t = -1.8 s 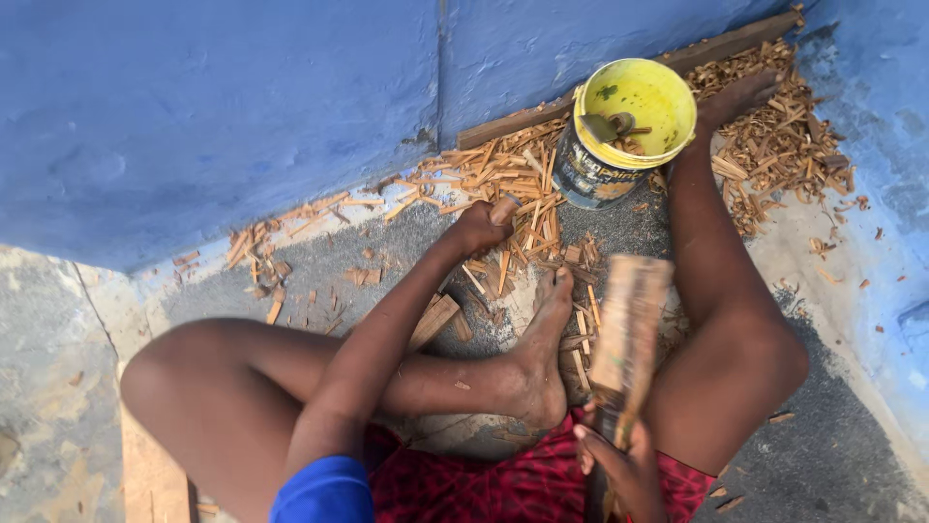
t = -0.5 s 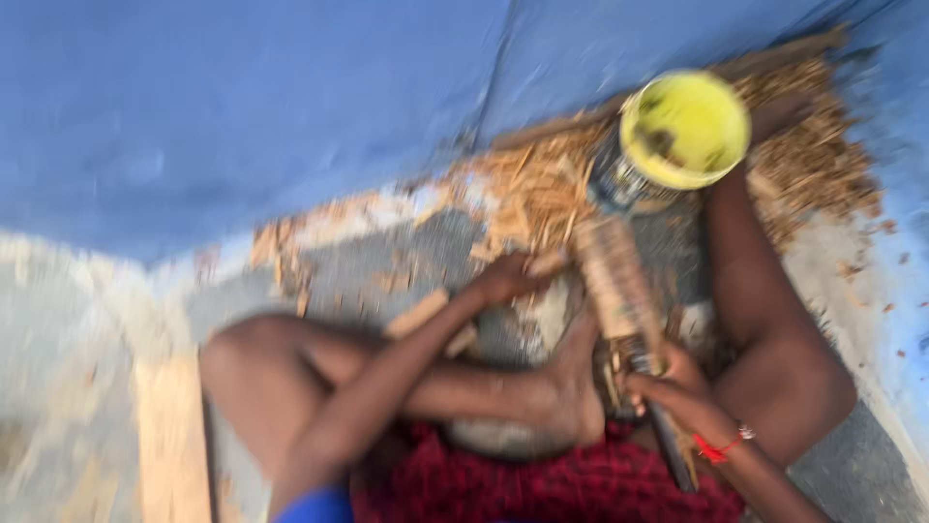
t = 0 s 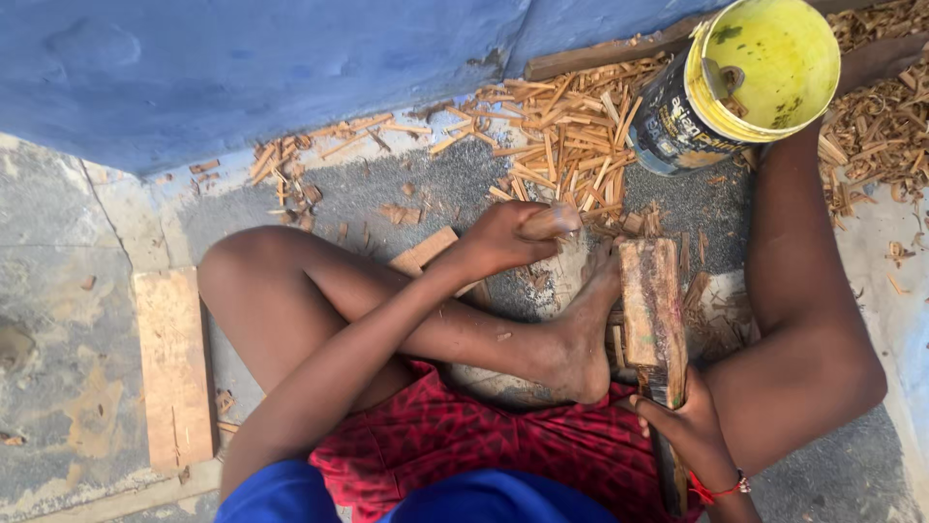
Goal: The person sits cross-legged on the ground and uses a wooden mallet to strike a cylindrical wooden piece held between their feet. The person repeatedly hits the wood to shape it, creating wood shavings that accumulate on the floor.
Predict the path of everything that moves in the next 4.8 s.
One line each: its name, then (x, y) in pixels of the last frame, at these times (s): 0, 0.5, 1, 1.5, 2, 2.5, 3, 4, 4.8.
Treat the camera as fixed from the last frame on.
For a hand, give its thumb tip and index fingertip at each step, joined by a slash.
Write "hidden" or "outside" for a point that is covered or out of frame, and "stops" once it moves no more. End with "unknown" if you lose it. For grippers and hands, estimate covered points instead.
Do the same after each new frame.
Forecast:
wooden mallet: (653, 320) (648, 320) (680, 219) (635, 213) (657, 214) (682, 225) (679, 322) (666, 325) (633, 330)
chisel with light wooden handle: (537, 227) (518, 178) (541, 178) (551, 201) (537, 195) (533, 203) (450, 246) (418, 237) (543, 146)
left hand: (554, 254)/(555, 237) (545, 198)/(531, 203) (555, 200)/(548, 202) (561, 223)/(557, 219) (553, 216)/(549, 214) (542, 226)/(532, 226) (474, 246)/(461, 250) (483, 292)/(453, 223) (601, 162)/(586, 165)
right hand: (639, 402)/(647, 374) (633, 397)/(645, 366) (647, 317)/(651, 295) (652, 333)/(648, 289) (696, 340)/(689, 294) (700, 354)/(690, 308) (662, 439)/(660, 417) (642, 431)/(641, 412) (608, 432)/(612, 407)

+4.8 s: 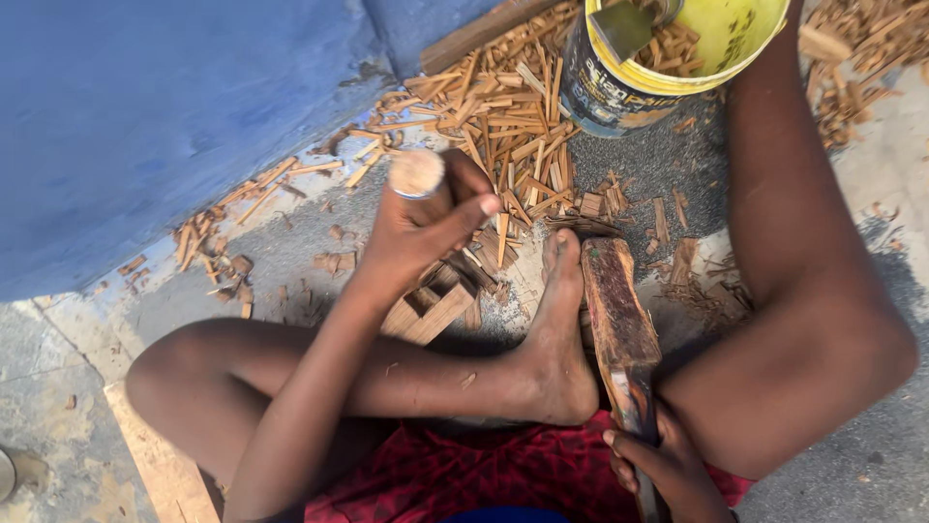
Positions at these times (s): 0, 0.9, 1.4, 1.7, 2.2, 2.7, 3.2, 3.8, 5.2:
wooden mallet: (620, 320) (631, 326) (820, 276) (679, 300) (661, 302) (681, 211) (643, 194) (654, 275) (705, 270)
chisel with light wooden handle: (422, 200) (524, 190) (508, 184) (440, 137) (496, 168) (539, 176) (535, 180) (518, 189) (486, 220)
yellow and black paint bucket: (668, 36) (668, 36) (668, 36) (668, 36) (668, 36) (668, 36) (700, 16) (546, 78) outside
left hand: (495, 200)/(481, 204) (556, 212)/(534, 222) (541, 204)/(525, 207) (466, 131)/(476, 91) (543, 189)/(527, 135) (565, 211)/(564, 181) (549, 219)/(558, 186) (538, 217)/(535, 177) (721, 66)/(745, 45)
right hand: (608, 441)/(612, 407) (623, 451)/(623, 414) (671, 395)/(686, 354) (607, 383)/(610, 363) (602, 383)/(604, 370) (636, 334)/(656, 341) (640, 327)/(644, 291) (642, 384)/(655, 359) (640, 354)/(641, 336)

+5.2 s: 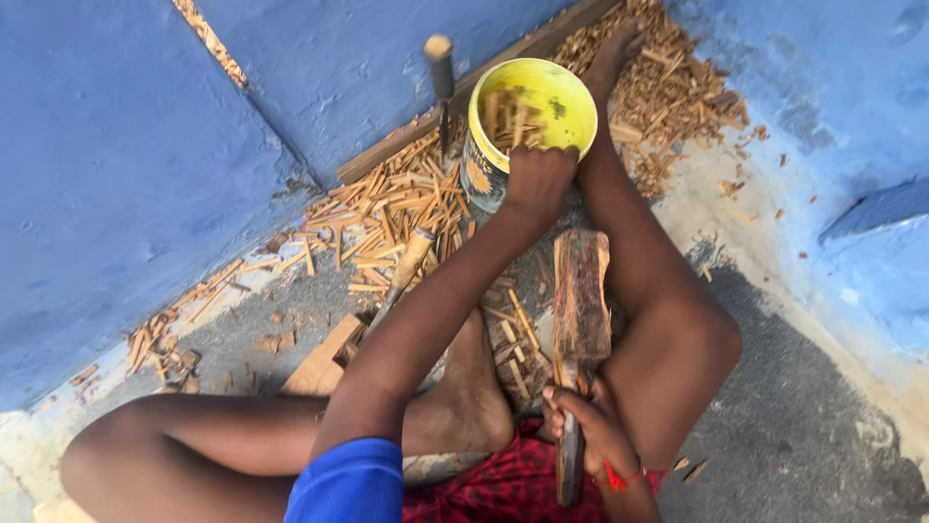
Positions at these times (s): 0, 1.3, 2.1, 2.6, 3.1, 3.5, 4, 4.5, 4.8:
wooden mallet: (581, 312) (570, 195) (520, 272) (512, 272) (528, 374) (552, 381) (548, 351) (530, 300) (488, 315)
chisel with light wooden handle: (405, 272) (405, 272) (405, 272) (405, 272) (418, 300) (358, 329) (388, 322) (425, 306) (429, 310)
yellow and black paint bucket: (525, 128) (465, 144) stops
left hand: (551, 170)/(562, 154) (376, 445)/(331, 390) (374, 433)/(330, 382) (367, 432)/(323, 379) (475, 253)/(462, 263) (405, 304)/(399, 317) (434, 327)/(423, 334) (453, 320)/(458, 304) (455, 327)/(457, 314)
right hand: (551, 394)/(551, 381) (576, 293)/(583, 289) (580, 358)/(573, 332) (563, 352)/(561, 335) (509, 491)/(513, 463) (541, 486)/(539, 465) (556, 459)/(564, 434) (506, 409)/(507, 392) (503, 404)/(509, 388)

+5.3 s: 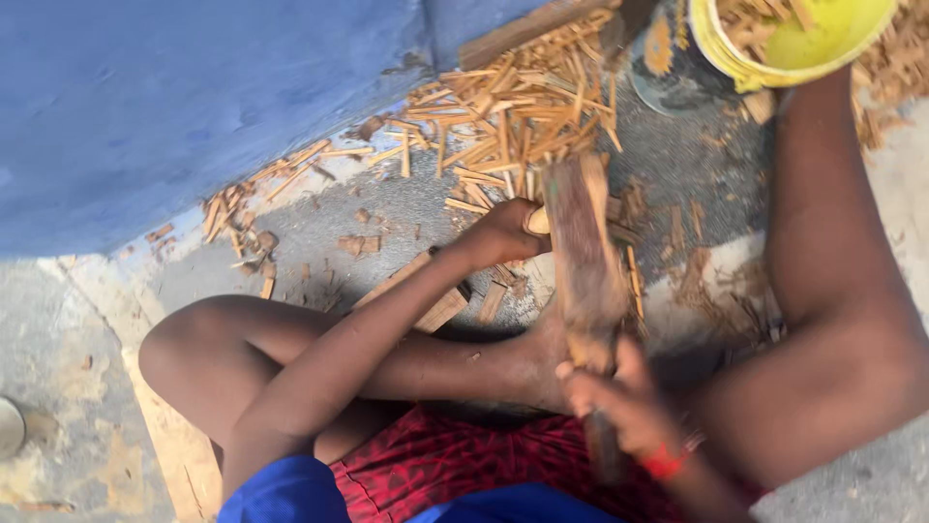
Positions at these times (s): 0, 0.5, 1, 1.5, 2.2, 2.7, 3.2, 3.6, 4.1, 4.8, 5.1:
wooden mallet: (585, 261) (630, 276) (623, 293) (616, 285) (607, 280) (437, 336) (410, 320) hidden outside outside (574, 301)
chisel with light wooden handle: (533, 224) (511, 234) (302, 378) (316, 368) (369, 306) (363, 289) (357, 271) (395, 238) (401, 236) (408, 241) (424, 280)
left hand: (556, 252)/(549, 246) (536, 256)/(541, 233) (327, 356)/(318, 373) (365, 331)/(334, 367) (406, 281)/(381, 304) (402, 274)/(382, 265) (398, 274)/(383, 264) (429, 253)/(424, 247) (436, 247)/(430, 241) (438, 256)/(431, 250) (454, 291)/(444, 279)
right hand: (561, 373)/(571, 354) (594, 371)/(595, 348) (585, 386)/(592, 375) (583, 371)/(591, 362) (580, 377)/(594, 354) (479, 484)/(496, 440) (437, 466)/(457, 430) outside outside/(883, 438) (852, 504)/(857, 458) (555, 429)/(561, 397)

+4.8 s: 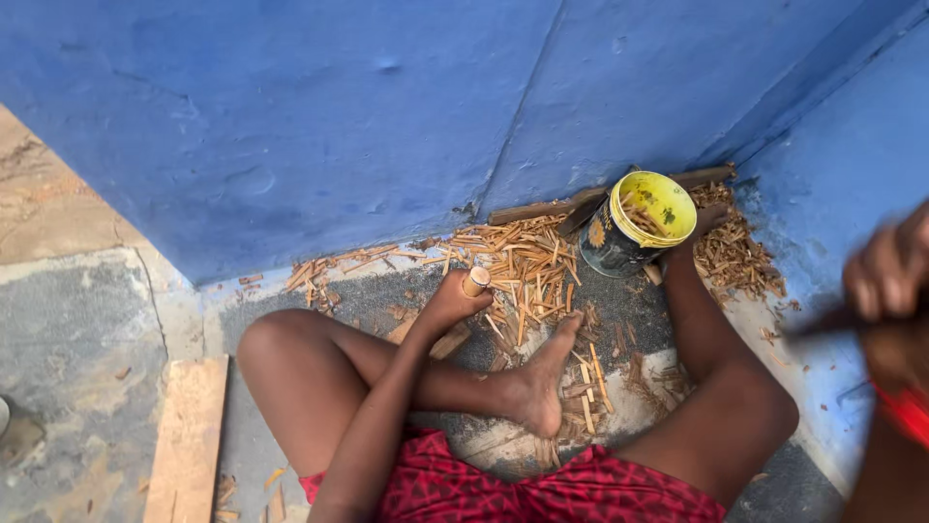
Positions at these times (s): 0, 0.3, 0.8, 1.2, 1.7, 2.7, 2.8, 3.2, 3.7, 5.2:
wooden mallet: (849, 317) (585, 292) (617, 370) (611, 392) (598, 377) (560, 289) (585, 264) (590, 274) (600, 260) (607, 373)
chisel with light wooden handle: (473, 285) (477, 313) (471, 293) (387, 329) (459, 284) (497, 265) (501, 270) (505, 268) (502, 280) (453, 300)
left hand: (491, 296)/(485, 294) (497, 322)/(490, 316) (495, 299)/(478, 304) (396, 312)/(391, 329) (495, 270)/(475, 285) (513, 277)/(512, 279) (513, 279)/(511, 280) (517, 282)/(514, 284) (516, 294)/(513, 291) (476, 304)/(469, 300)
right hand: (729, 348)/(727, 334) (575, 383)/(577, 366) (606, 454)/(609, 451) (600, 460)/(602, 457) (594, 454)/(595, 457) (599, 359)/(595, 351) (614, 342)/(610, 333) (629, 347)/(617, 347) (627, 342)/(620, 336) (601, 442)/(601, 442)

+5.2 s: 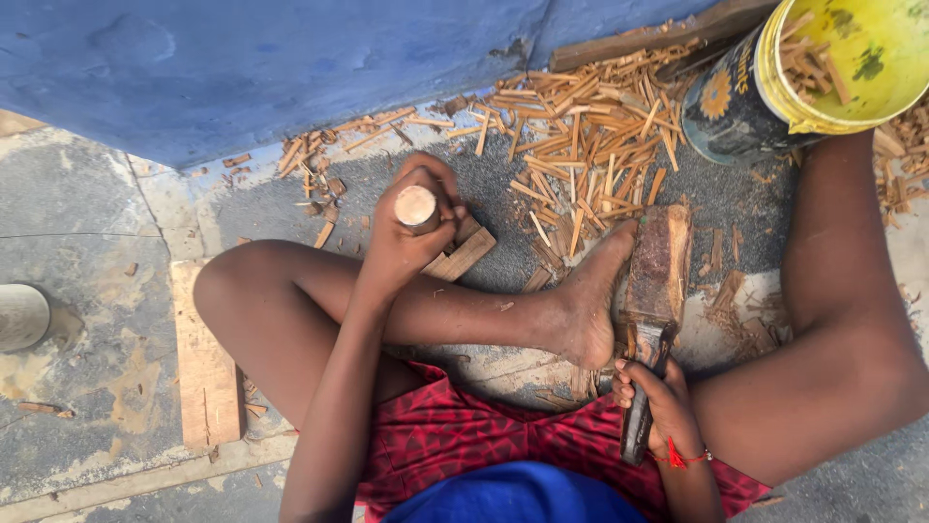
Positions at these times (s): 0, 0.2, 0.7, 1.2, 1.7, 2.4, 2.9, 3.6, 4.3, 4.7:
wooden mallet: (655, 283) (652, 280) (862, 261) (507, 242) (516, 229) (590, 217) (577, 214) outside (633, 341) (632, 298)
chisel with light wooden handle: (420, 212) (434, 190) (409, 188) hidden hidden (496, 165) (507, 162) (531, 163) (367, 196) (457, 214)
left hand: (457, 218)/(444, 214) (483, 200)/(463, 212) (452, 187)/(438, 198) (490, 216)/(477, 178) (514, 201)/(510, 196) (512, 180)/(510, 176) (522, 209)/(525, 195) (560, 178)/(548, 183) (412, 178)/(392, 200) (489, 212)/(459, 222)
right hand: (623, 365)/(624, 363) (621, 370)/(620, 367) (665, 365)/(660, 338) (522, 370)/(532, 333) (523, 344)/(546, 323) (590, 348)/(583, 328) (532, 361)/(545, 296) (741, 429)/(741, 398) (600, 424)/(596, 405) (589, 397)/(589, 386)

